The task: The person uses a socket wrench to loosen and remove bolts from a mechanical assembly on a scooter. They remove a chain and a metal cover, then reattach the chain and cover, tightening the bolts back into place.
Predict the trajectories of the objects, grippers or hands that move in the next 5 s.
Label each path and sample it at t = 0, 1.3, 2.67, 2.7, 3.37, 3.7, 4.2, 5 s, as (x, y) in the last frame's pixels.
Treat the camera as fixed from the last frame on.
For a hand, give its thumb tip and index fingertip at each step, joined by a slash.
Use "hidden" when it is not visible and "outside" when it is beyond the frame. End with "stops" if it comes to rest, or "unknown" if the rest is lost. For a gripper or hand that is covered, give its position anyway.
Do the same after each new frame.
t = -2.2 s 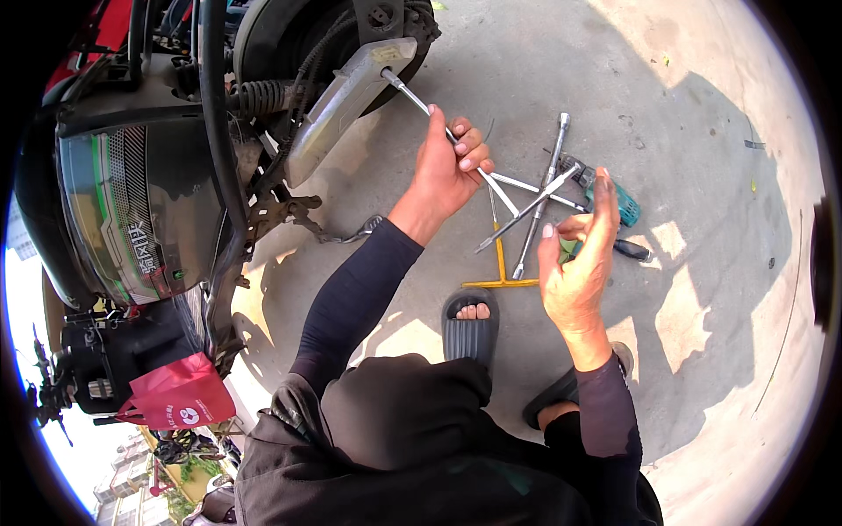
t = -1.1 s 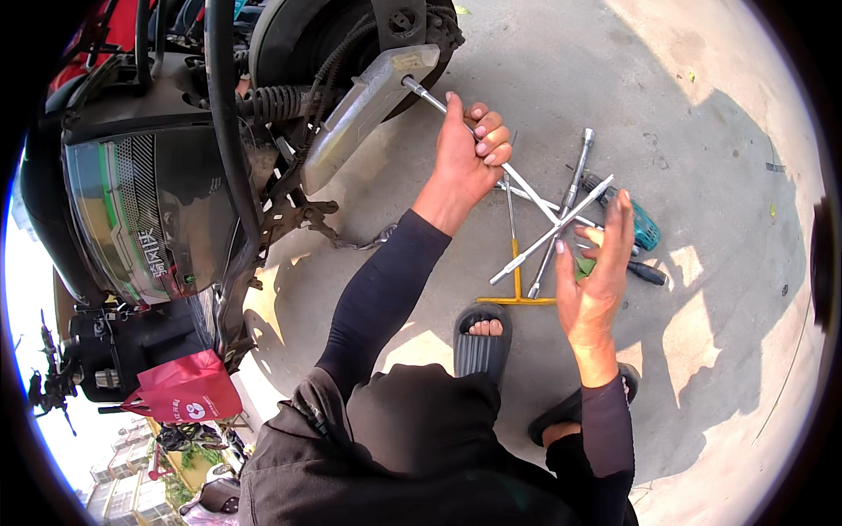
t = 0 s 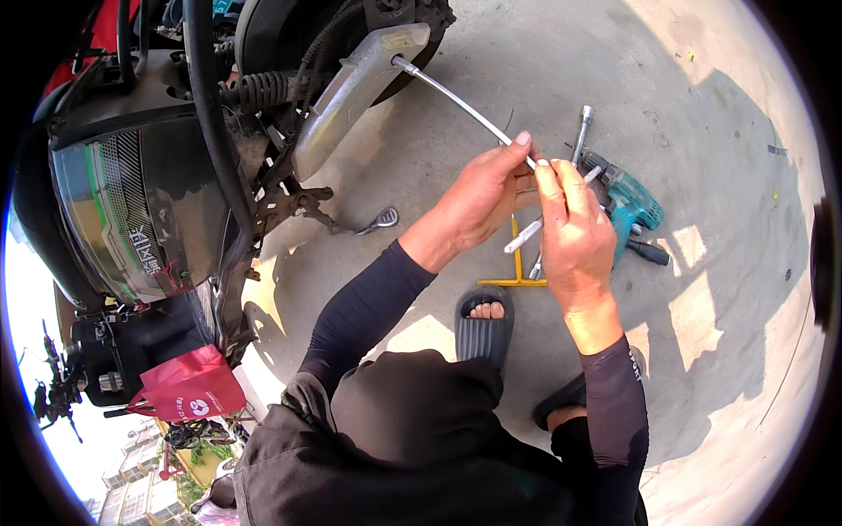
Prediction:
silver T-handle socket wrench: (487, 125) (472, 139) (479, 136) (478, 135) (476, 143) (500, 172) (548, 192) (554, 212)
left hand: (518, 124)/(537, 156) (467, 100)/(487, 119) (423, 68)/(441, 77) (422, 65)/(440, 74) (392, 75)/(415, 61) (348, 73)/(409, 57) (372, 77)/(400, 60) (386, 88)/(389, 83)
right hand: (547, 198)/(552, 160) (567, 252)/(566, 200) (541, 252)/(535, 224) (561, 231)/(559, 203) (515, 209)/(521, 197) (552, 245)/(555, 231) (586, 269)/(591, 257) (596, 279)/(598, 270)

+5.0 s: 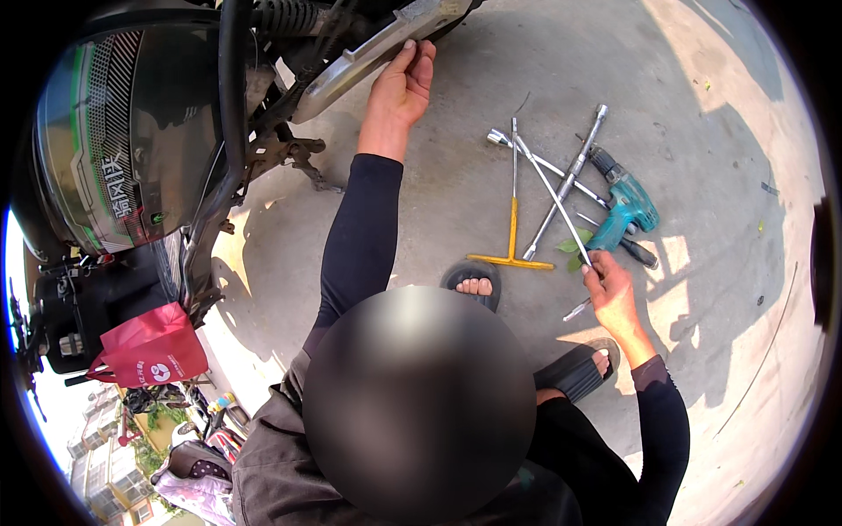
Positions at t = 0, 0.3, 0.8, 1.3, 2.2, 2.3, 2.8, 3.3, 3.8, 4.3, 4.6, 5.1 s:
silver T-handle socket wrench: (555, 199) (552, 200) (540, 199) (533, 206) (509, 209) (513, 210) (531, 160) (497, 82) (487, 85) (501, 72) (496, 74) (513, 69)
silver swingarm cover: (375, 55) (372, 57) (368, 51) (391, 191) (335, 240) (333, 238) (362, 224) stops
left hand: (409, 46)/(413, 42) (385, 73)/(387, 66) (341, 50)/(378, 62) (349, 177)/(387, 181) (364, 239)/(355, 235) (361, 241)/(353, 237) (407, 206)/(400, 193) (473, 18)/(478, 24) (466, 19)/(466, 25) (548, 79)/(511, 70) (629, 179)/(583, 180) (466, 87)/(489, 123)
right hand: (588, 269)/(590, 261) (580, 267)/(583, 262) (569, 265)/(572, 257) (570, 269)/(573, 261) (533, 265)/(537, 259) (535, 265)/(532, 259) (568, 233)/(554, 220) (530, 152)/(512, 141) (519, 156)/(501, 146) (544, 139)/(513, 131) (547, 137)/(548, 157) (580, 146)/(561, 102)

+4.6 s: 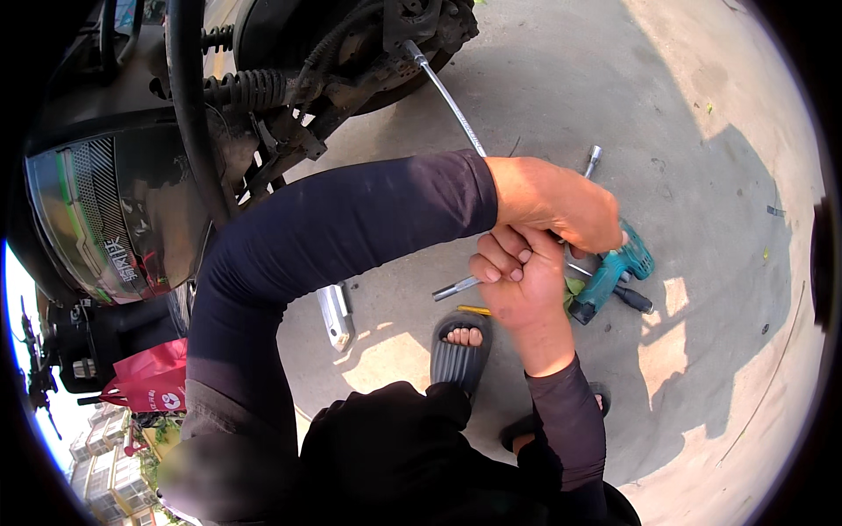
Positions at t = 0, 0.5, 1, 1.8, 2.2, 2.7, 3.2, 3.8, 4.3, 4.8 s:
silver T-handle socket wrench: (474, 137) (498, 121) (473, 159) (474, 154) (471, 147) (485, 143) (492, 140) (498, 141) (501, 141) (504, 138)
left hand: (617, 242)/(566, 245) (438, 158)/(468, 190) (441, 88)/(462, 109) (442, 76)/(459, 95) (443, 78)/(466, 91) (457, 81)/(474, 99) (441, 61)/(468, 85) (435, 64)/(472, 81) (430, 59)/(469, 74) (431, 55)/(466, 73)
right hand: (526, 206)/(526, 229) (570, 199)/(549, 154) (541, 268)/(534, 233) (491, 209)/(459, 199) (494, 220)/(493, 211) (510, 210)/(515, 205) (601, 229)/(639, 184) (564, 249)/(592, 208) (575, 238)/(577, 216) (605, 224)/(554, 204)

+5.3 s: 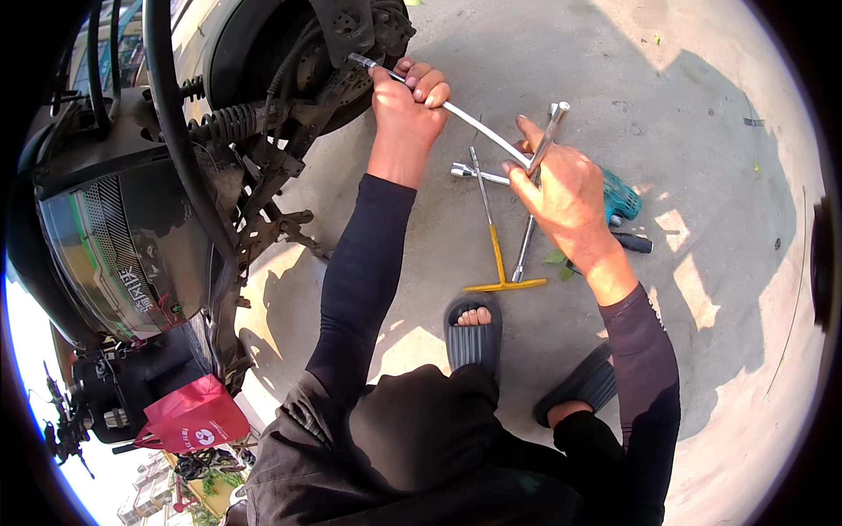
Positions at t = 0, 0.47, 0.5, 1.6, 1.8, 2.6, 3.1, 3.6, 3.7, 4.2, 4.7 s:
silver T-handle socket wrench: (453, 109) (445, 126) (443, 124) (445, 116) (448, 110) (463, 97) (464, 101) (453, 118) (451, 114) (440, 123) (440, 119)
left hand: (373, 65)/(406, 68) (372, 67)/(402, 72) (373, 68)/(404, 72) (364, 64)/(391, 63) (359, 67)/(391, 64) (365, 60)/(394, 51) (368, 58)/(393, 47) (385, 62)/(415, 55) (382, 66)/(411, 63) (377, 72)/(405, 69) (366, 66)/(393, 63)
right hand: (517, 176)/(527, 129) (503, 187)/(500, 162) (513, 181)/(504, 154) (501, 187)/(500, 154) (556, 180)/(561, 158) (555, 163)/(558, 122) (528, 174)/(537, 138) (530, 186)/(509, 142) (534, 187)/(521, 140) (499, 185)/(492, 157) (532, 181)/(555, 144)

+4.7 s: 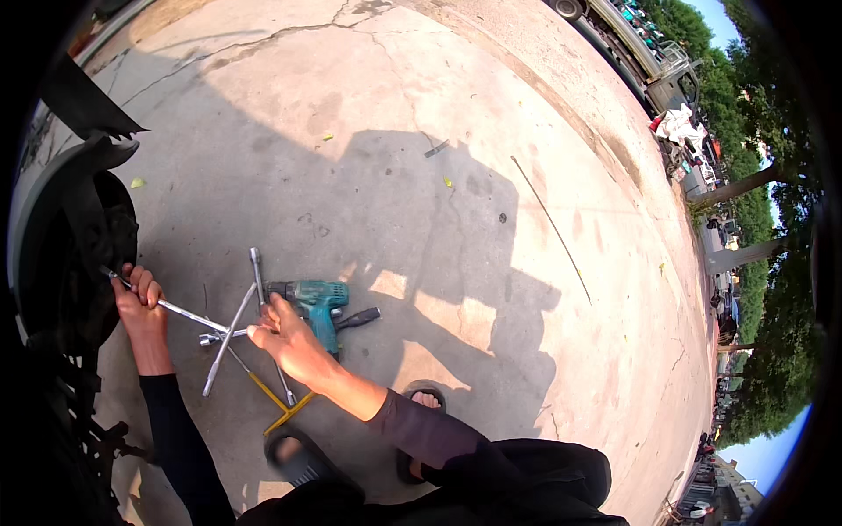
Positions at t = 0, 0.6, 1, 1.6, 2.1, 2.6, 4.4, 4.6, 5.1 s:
silver T-handle socket wrench: (171, 308) (167, 308) (170, 309) (174, 304) (175, 303) (180, 302) (173, 297) (176, 296) (273, 327)
left hand: (109, 274)/(126, 269) (103, 277)/(120, 269) (112, 277)/(129, 269) (111, 277)/(126, 266) (104, 274)/(118, 262) (108, 272)/(118, 267) (110, 273)/(115, 261) (106, 267)/(112, 256) (114, 272)/(119, 263)
right hand: (241, 334)/(246, 296) (235, 328)/(213, 309) (230, 355)/(207, 338) (246, 332)/(235, 297) (249, 353)/(243, 316) (179, 327)/(168, 295) (206, 326)/(215, 320) (214, 323)/(224, 315) (306, 350)/(319, 349)

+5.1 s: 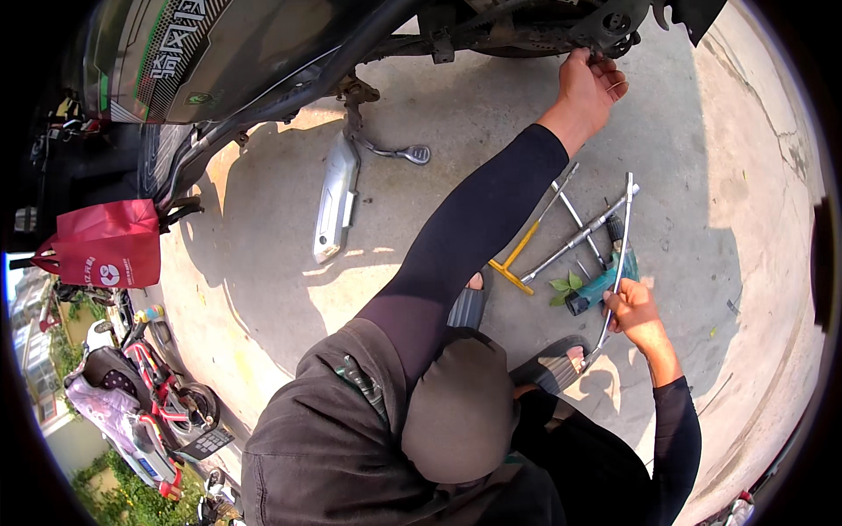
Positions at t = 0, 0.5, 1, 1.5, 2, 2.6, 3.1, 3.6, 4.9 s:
silver T-handle socket wrench: (622, 256) (538, 243) (443, 208) (433, 181) (433, 181) (428, 182) (502, 157) (559, 119) (577, 132)
small dark bolt: (591, 58) (369, 216) (376, 203) stops
left hand: (583, 49)/(599, 57) (376, 219)/(365, 217) (372, 224)/(353, 215) (377, 202)/(373, 193) (494, 232)/(494, 219) (442, 198)/(455, 186) (537, 217)/(544, 208) (573, 158)/(554, 139) (601, 231)/(586, 226)
right hand: (607, 291)/(610, 302) (547, 280)/(557, 284) (466, 223)/(468, 218) (508, 247)/(503, 224) (606, 264)/(619, 246) (545, 261)/(556, 237) (565, 243)/(581, 222) (570, 199)/(548, 193) (624, 165)/(605, 209)

